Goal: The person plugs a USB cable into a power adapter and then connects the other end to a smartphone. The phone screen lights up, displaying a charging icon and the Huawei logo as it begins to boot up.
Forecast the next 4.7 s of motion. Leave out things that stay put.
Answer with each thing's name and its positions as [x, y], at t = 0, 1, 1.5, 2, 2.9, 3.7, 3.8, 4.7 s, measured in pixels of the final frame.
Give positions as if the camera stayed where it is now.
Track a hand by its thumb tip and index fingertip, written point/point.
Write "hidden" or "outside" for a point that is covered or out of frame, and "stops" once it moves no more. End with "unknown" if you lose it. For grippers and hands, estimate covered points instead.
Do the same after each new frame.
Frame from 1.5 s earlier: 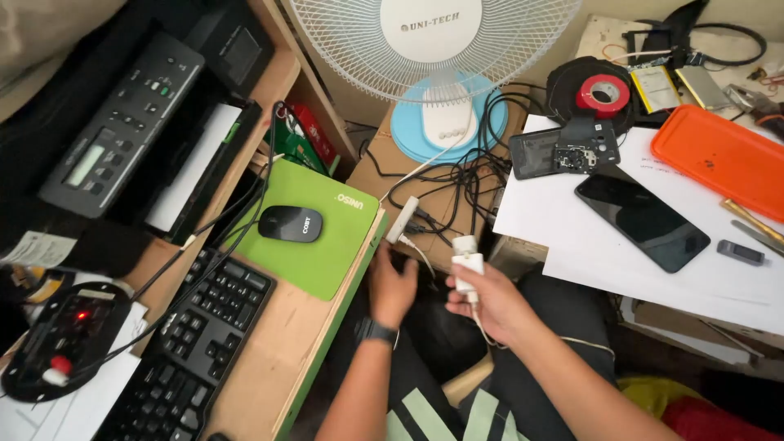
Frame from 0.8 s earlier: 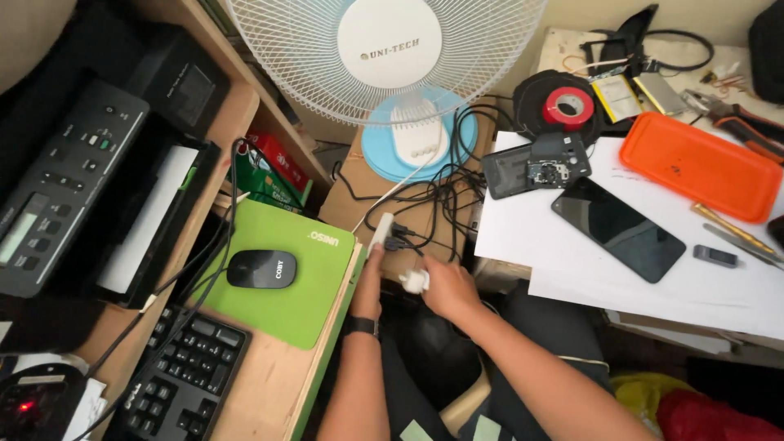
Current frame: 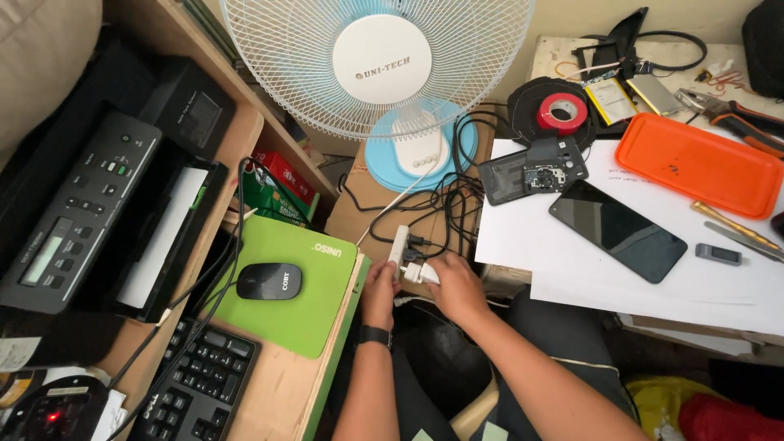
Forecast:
white USB cable: [576, 363] [553, 347] [562, 343] [613, 365] [649, 423] [681, 363] [686, 360] [667, 321]
small gray USB power meter: [719, 254] [719, 254] [719, 254] [719, 254] [719, 254] [712, 250] [718, 260] [613, 313]
left hand: [394, 262]/[390, 259] [392, 257]/[376, 250] [458, 317]/[461, 313] [611, 360]/[602, 356] outside [710, 261]/[710, 242] [717, 270]/[717, 250] [621, 320]/[615, 312]
right hand: [429, 284]/[426, 264] [414, 277]/[413, 259] [573, 406]/[565, 396] [595, 385]/[583, 374] [650, 348]/[639, 342] [756, 282]/[781, 257] [740, 275]/[752, 257] [714, 242]/[727, 217]

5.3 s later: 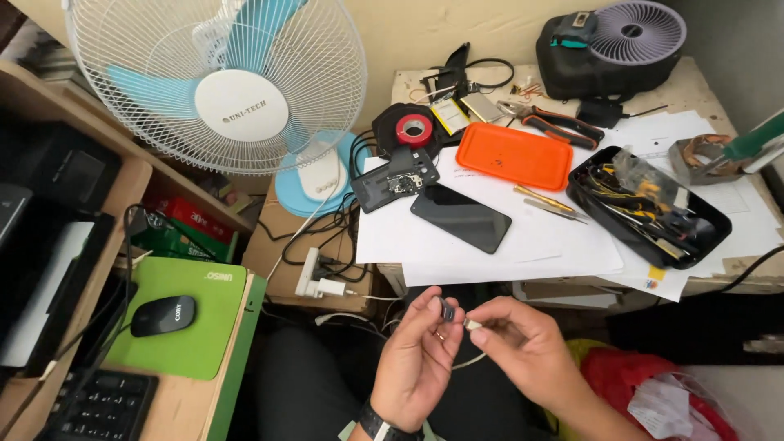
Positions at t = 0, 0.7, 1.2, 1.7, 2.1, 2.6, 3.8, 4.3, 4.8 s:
white USB cable: [466, 364] [457, 370] [452, 376] [464, 371] [447, 368] [449, 358] [473, 316] [445, 363] [428, 414]
small gray USB power meter: [447, 311] [441, 312] [444, 316] [447, 315] [449, 315] [467, 297] [497, 246] [477, 313] [442, 372]
black smartphone: [461, 218] [461, 218] [461, 218] [461, 218] [461, 218] [461, 218] [457, 232] [423, 269] [367, 299]
left hand: [436, 302]/[436, 292] [442, 311]/[433, 294] [431, 312]/[438, 296] [435, 314]/[437, 296] [440, 316]/[442, 296] [436, 305]/[441, 292] [421, 242]/[452, 249] [377, 255]/[423, 224] [325, 274]/[383, 253]
right hand: [475, 334]/[470, 321] [463, 333]/[465, 328] [462, 334]/[466, 320] [463, 330]/[471, 318] [447, 332]/[460, 294] [469, 307]/[468, 287] [477, 269]/[502, 244] [444, 323]/[469, 309] [451, 368]/[433, 370]

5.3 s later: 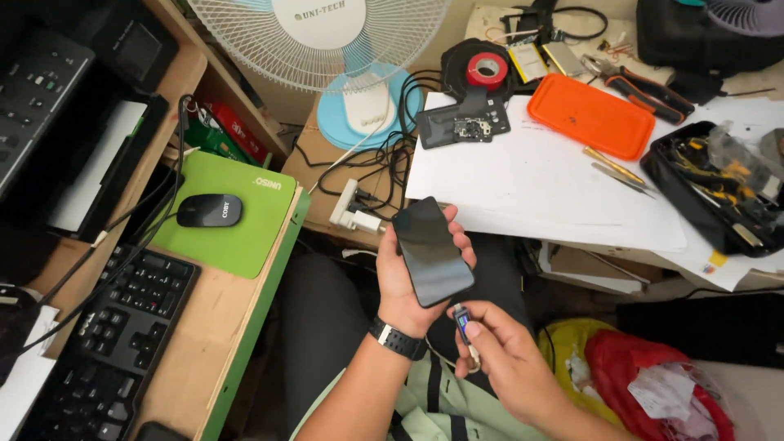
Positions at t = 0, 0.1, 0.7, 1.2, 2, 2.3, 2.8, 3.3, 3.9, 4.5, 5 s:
white USB cable: [446, 360] [446, 361] [443, 356] [432, 355] [405, 242] stops
small gray USB power meter: [463, 323] [460, 324] [458, 321] [448, 339] [448, 344] [445, 348] [446, 350] [444, 349] [448, 347] [448, 344] [443, 336]
black smartphone: [432, 251] [435, 254] [428, 247] [441, 255] [499, 282] [506, 290] [508, 292] [503, 291] [497, 282] [503, 284] [505, 294]
left hand: [399, 219]/[453, 209] [399, 219]/[457, 210] [383, 212]/[450, 204] [411, 212]/[482, 221] [506, 226]/[549, 287] [510, 234]/[553, 297] [512, 236]/[554, 299] [506, 237]/[551, 297] [495, 227]/[546, 283] [504, 228]/[549, 288] [515, 246]/[550, 306]
right hand: [470, 324]/[450, 324] [467, 325]/[450, 328] [464, 325]/[465, 319] [457, 345]/[447, 334] [448, 355]/[434, 333] [448, 355]/[431, 338] [436, 368]/[426, 345] [435, 368]/[426, 348] [440, 368]/[429, 343] [441, 367]/[431, 337] [433, 356]/[429, 330]

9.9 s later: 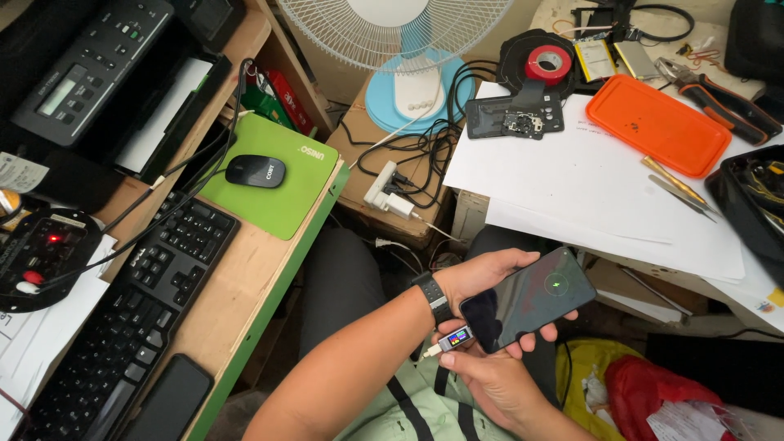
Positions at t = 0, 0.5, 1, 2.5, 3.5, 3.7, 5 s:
black smartphone: [528, 299] [528, 299] [529, 300] [528, 297] [528, 281] [527, 284] [527, 291]
left hand: [541, 255]/[573, 318] [541, 255]/[573, 318] [540, 256]/[573, 317] [538, 252]/[574, 313] [537, 237]/[576, 295] [535, 239]/[575, 294] [541, 250]/[568, 302]
right hand: [444, 353]/[440, 329] [445, 355]/[440, 328] [444, 354]/[439, 329] [447, 347]/[439, 326] [466, 334]/[455, 334] [474, 323]/[464, 318] [489, 319]/[473, 306]

